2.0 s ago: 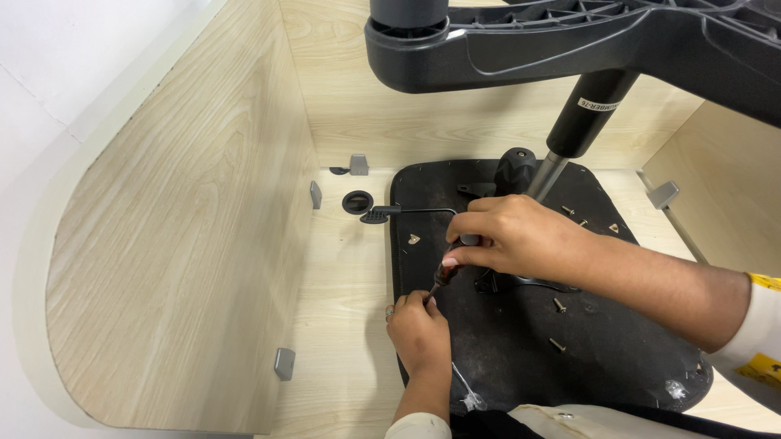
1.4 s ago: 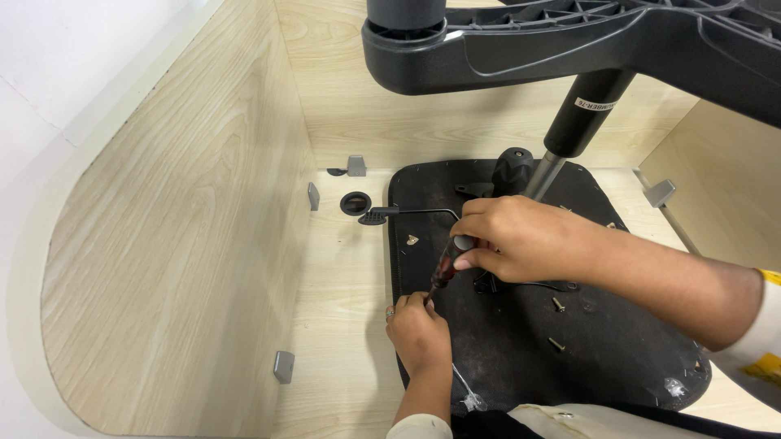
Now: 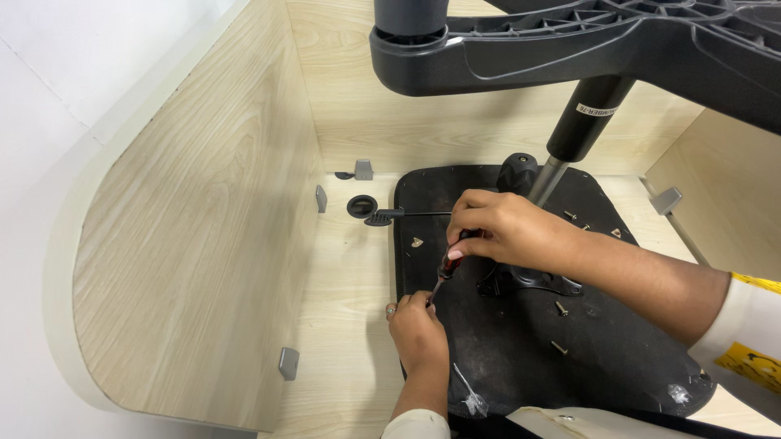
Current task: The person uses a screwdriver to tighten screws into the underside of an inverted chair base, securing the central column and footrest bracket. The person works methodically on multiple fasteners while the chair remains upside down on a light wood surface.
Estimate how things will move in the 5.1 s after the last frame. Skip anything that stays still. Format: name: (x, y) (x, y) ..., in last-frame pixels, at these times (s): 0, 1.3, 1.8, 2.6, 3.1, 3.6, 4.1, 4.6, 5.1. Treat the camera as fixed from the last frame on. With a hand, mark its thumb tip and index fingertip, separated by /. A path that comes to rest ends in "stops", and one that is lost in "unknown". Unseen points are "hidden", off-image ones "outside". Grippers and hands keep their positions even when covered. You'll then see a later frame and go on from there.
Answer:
red and black screwdriver: (447, 267) (444, 268) (443, 266) (443, 264) (442, 261) (446, 267) (447, 267) (444, 268) (459, 241)
left hand: (429, 309)/(428, 299) (433, 296)/(435, 299) (438, 298)/(434, 300) (439, 293)/(434, 298) (435, 293)/(434, 297) (428, 305)/(427, 299) stops
right hand: (453, 260)/(448, 242) (444, 259)/(447, 233) (456, 262)/(445, 235) (447, 257)/(450, 230) (461, 241)/(440, 234) (453, 261)/(447, 231) (467, 261)/(438, 244) (449, 269)/(453, 242) (471, 205)/(480, 202)

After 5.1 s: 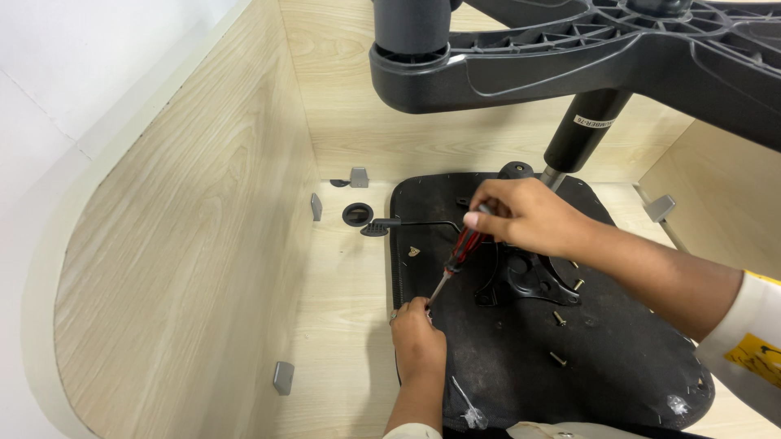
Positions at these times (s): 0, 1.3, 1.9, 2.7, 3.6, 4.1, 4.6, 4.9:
red and black screwdriver: (459, 255) (480, 295) stops
left hand: (426, 320)/(427, 305) (429, 330)/(421, 310) (432, 327)/(421, 311) (434, 325)/(420, 315) (431, 323)/(420, 313) (432, 305)/(421, 310) (436, 321)/(428, 317) (441, 332)/(432, 309)
right hand: (471, 220)/(480, 216) (532, 285)/(525, 308) stops

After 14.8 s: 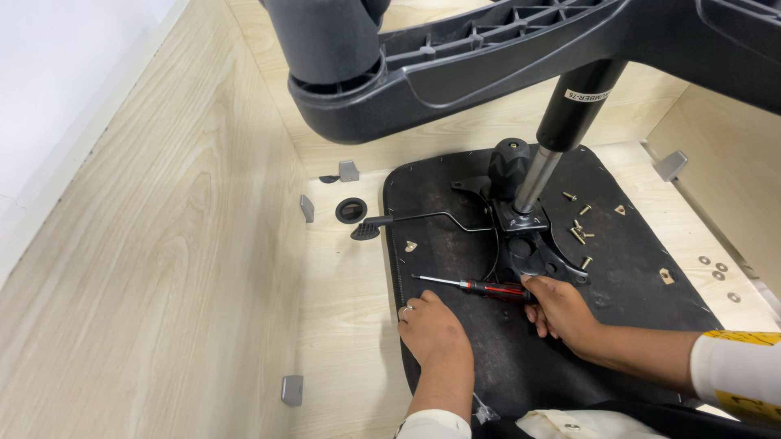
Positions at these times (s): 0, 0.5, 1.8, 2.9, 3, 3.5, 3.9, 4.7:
left hand: (444, 332)/(423, 307) (444, 327)/(423, 308) (439, 331)/(423, 310) (430, 328)/(427, 306) (425, 336)/(427, 313) (433, 322)/(424, 314) (440, 312)/(423, 306) (421, 318)/(430, 312)

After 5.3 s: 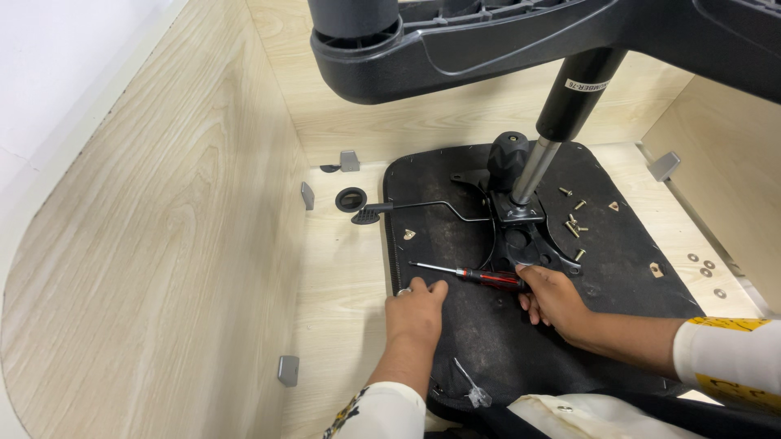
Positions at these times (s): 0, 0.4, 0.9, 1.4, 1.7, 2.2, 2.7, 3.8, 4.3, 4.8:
red and black screwdriver: (472, 274) (471, 275) (472, 276) (471, 259) (466, 256) (455, 253) (455, 269) (441, 261) (443, 258) (440, 271)
left hand: (425, 311)/(431, 292) (429, 297)/(418, 298) (418, 329)/(424, 292) (420, 316)/(418, 292) (421, 312)/(419, 288) (427, 300)/(420, 310) (425, 301)/(426, 297) stops
right hand: (522, 267)/(513, 284) (520, 266)/(519, 292) (523, 268)/(517, 290) (501, 260)/(506, 256) (485, 252)/(486, 229) (468, 245)/(473, 222) (460, 262)/(465, 242) (442, 251)/(443, 229) (441, 242)/(467, 227) (444, 278)/(445, 260)

